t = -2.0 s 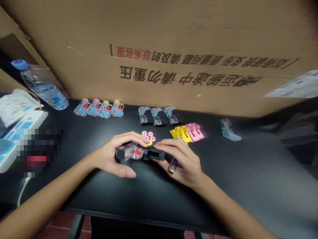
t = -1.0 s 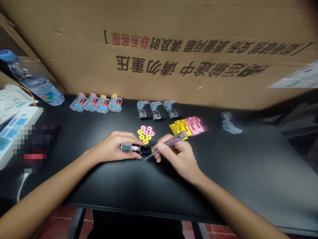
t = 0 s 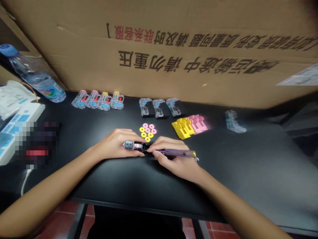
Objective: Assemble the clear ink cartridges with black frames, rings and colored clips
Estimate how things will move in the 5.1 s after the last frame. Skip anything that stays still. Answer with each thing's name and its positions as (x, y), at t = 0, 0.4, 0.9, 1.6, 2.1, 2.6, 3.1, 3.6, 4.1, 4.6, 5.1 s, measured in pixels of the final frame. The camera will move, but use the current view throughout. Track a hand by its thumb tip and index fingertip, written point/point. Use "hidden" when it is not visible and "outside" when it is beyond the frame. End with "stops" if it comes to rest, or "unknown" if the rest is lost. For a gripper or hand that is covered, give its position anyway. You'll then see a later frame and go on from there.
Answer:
purple screwdriver: (172, 153) (172, 148) (166, 157) (167, 151) (180, 144) (162, 151) (167, 152) (182, 141) (186, 126) (184, 107) (184, 103)
clear cartridge: (133, 145) (133, 145) (118, 123) (118, 118) (130, 122) (142, 136) (144, 144) (129, 121) (124, 129) (124, 128) hidden
black plastic frame: (147, 147) (146, 147) (137, 123) (139, 122) (145, 127) (147, 145) (149, 151) (165, 131) (173, 128) stops
black plastic frame: (179, 114) (179, 114) (179, 114) (179, 114) (179, 114) (179, 114) (179, 114) (179, 114) (179, 114) (176, 120) (172, 128)
small black ring: hidden hidden (141, 150) (144, 145) (142, 142) stops
left hand: (144, 156)/(148, 143) (144, 156)/(148, 143) (137, 130)/(128, 121) (136, 126)/(124, 118) (138, 131)/(134, 121) (142, 144)/(143, 137) (143, 149)/(150, 141) (132, 130)/(130, 110) (128, 130)/(127, 114) (130, 133)/(132, 134) (111, 125)/(108, 125)
right hand: (152, 150)/(147, 153) (153, 146)/(149, 152) (149, 155)/(148, 158) (151, 149)/(150, 152) (168, 137)/(159, 133) (156, 146)/(148, 146) (154, 146)/(154, 149) (169, 132)/(172, 139) (178, 124)/(181, 128) (176, 107)/(182, 102) (177, 105)/(184, 101)

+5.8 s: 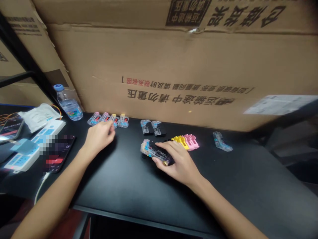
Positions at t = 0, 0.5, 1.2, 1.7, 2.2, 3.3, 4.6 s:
purple screwdriver: (167, 160) (164, 166) (168, 167) (170, 167) (176, 166) (175, 165) (177, 160)
clear cartridge: (152, 150) (150, 158) (147, 151) (139, 146) (137, 152) (140, 156) (140, 156)
black plastic frame: (165, 155) (162, 163) (161, 158) (156, 155) (153, 160) (152, 165) (152, 165)
left hand: (112, 130)/(111, 131) (148, 163)/(151, 156) (144, 157)/(148, 149) (145, 155)/(146, 149) (146, 166)/(136, 156) (146, 171)/(149, 159) (146, 170)/(150, 158)
right hand: (154, 156)/(155, 145) (149, 172)/(151, 156) (154, 162)/(155, 155) (155, 162)/(155, 154) (160, 160)/(157, 154) (158, 160)/(154, 162) (158, 150)/(154, 159)

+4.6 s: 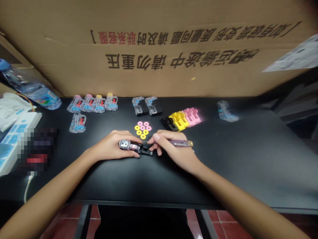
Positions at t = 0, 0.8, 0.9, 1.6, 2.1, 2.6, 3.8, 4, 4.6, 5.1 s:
purple screwdriver: (175, 143) (175, 138) (179, 139) (172, 153) (171, 157) (171, 151) (168, 149) (184, 148) (165, 152) (162, 152)
clear cartridge: (129, 145) (129, 147) (129, 146) (129, 146) (129, 147) (129, 146) (116, 120) (122, 121) (140, 131) (139, 131)
black plastic frame: (146, 151) (146, 151) (146, 151) (144, 149) (143, 150) (143, 148) (134, 122) (138, 127) (143, 141) (142, 142)
left hand: (139, 157)/(144, 143) (139, 158)/(143, 146) (139, 157)/(143, 146) (141, 157)/(145, 145) (140, 157)/(145, 145) (141, 157)/(146, 144) (129, 127)/(121, 112) (130, 131)/(127, 118) (137, 142)/(139, 131) (137, 141)/(140, 133)
right hand: (151, 134)/(148, 144) (162, 125)/(155, 140) (166, 125)/(157, 138) (150, 148)/(149, 158) (150, 155)/(146, 161) (149, 143)/(147, 156) (151, 142)/(149, 145) (167, 134)/(156, 132) (148, 143)/(147, 138) (148, 145)/(144, 142)

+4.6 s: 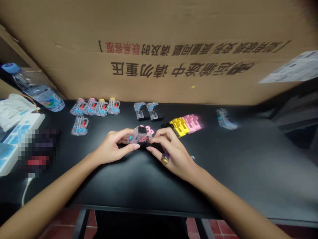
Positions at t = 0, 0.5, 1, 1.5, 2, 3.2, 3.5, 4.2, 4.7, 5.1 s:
purple screwdriver: (165, 157) (163, 157) (170, 154) (168, 161) (181, 145) (216, 136) (205, 135) (185, 133) (180, 124) (169, 119)
clear cartridge: (141, 135) (140, 136) (141, 137) (145, 143) (133, 131) (130, 129) (130, 129) (125, 128) (121, 137) hidden
black plastic frame: (167, 127) (167, 127) (167, 127) (167, 127) (167, 127) (200, 138) hidden hidden hidden hidden
black plastic frame: (144, 145) (143, 147) (144, 150) (146, 155) (159, 138) (209, 147) hidden hidden hidden hidden
left hand: (139, 146)/(140, 136) (139, 145)/(141, 138) (139, 146)/(141, 140) (140, 151)/(143, 143) (132, 138)/(132, 132) (130, 135)/(129, 128) (130, 136)/(129, 129) (128, 134)/(123, 129) (125, 134)/(111, 143) (126, 139)/(119, 144)
right hand: (149, 147)/(148, 143) (149, 149)/(145, 147) (151, 147)/(150, 145) (154, 148)/(157, 156) (167, 136)/(171, 144) (203, 139)/(216, 145) unknown

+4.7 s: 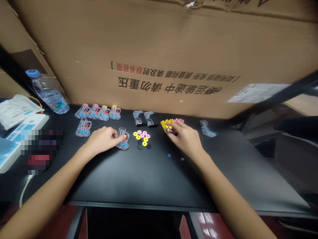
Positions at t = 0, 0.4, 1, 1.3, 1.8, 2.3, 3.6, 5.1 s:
purple screwdriver: (172, 131) (164, 126) (152, 121) (154, 119) (162, 119) (154, 153) (161, 141) (166, 139)
clear cartridge: (123, 139) hidden hidden hidden hidden (97, 130) stops
clear cartridge with black frame: (150, 119) (150, 119) (148, 117) (149, 116) (154, 115) (143, 147) (136, 152) (135, 152)
left hand: (126, 136)/(113, 144) (127, 141)/(121, 144) (106, 131)/(104, 136) (104, 128)/(101, 133) (115, 128)/(112, 130) (139, 149)/(144, 142) (140, 162)/(142, 151) (140, 161)/(142, 151)
right hand: (168, 130)/(166, 124) (157, 127)/(149, 117) (150, 123)/(151, 115) (152, 122)/(152, 114) (157, 122)/(157, 113) (142, 154)/(142, 146) (156, 138)/(150, 137) (159, 138)/(149, 137)

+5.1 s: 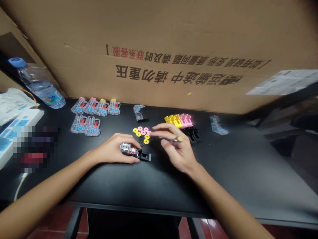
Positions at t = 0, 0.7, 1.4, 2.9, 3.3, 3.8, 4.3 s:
purple screwdriver: (170, 139) (168, 146) (165, 145) (172, 144) (179, 143) (152, 156) (166, 141)
clear cartridge with black frame: (133, 152) (132, 149) (132, 149) (131, 145) (127, 142) (120, 127) (120, 124)
small black ring: hidden hidden hidden hidden (133, 157) (135, 149) (135, 142)
left hand: (139, 162)/(141, 151) (140, 162)/(142, 148) (138, 162)/(145, 145) (138, 159)/(142, 144) (136, 154)/(139, 141) (133, 134)/(130, 122) (131, 129)/(125, 119)
right hand: (162, 137)/(149, 136) (149, 142)/(147, 149) (148, 141)/(143, 148) (153, 137)/(147, 146) (159, 137)/(154, 148) (139, 153)/(134, 155) (153, 133)/(149, 143)

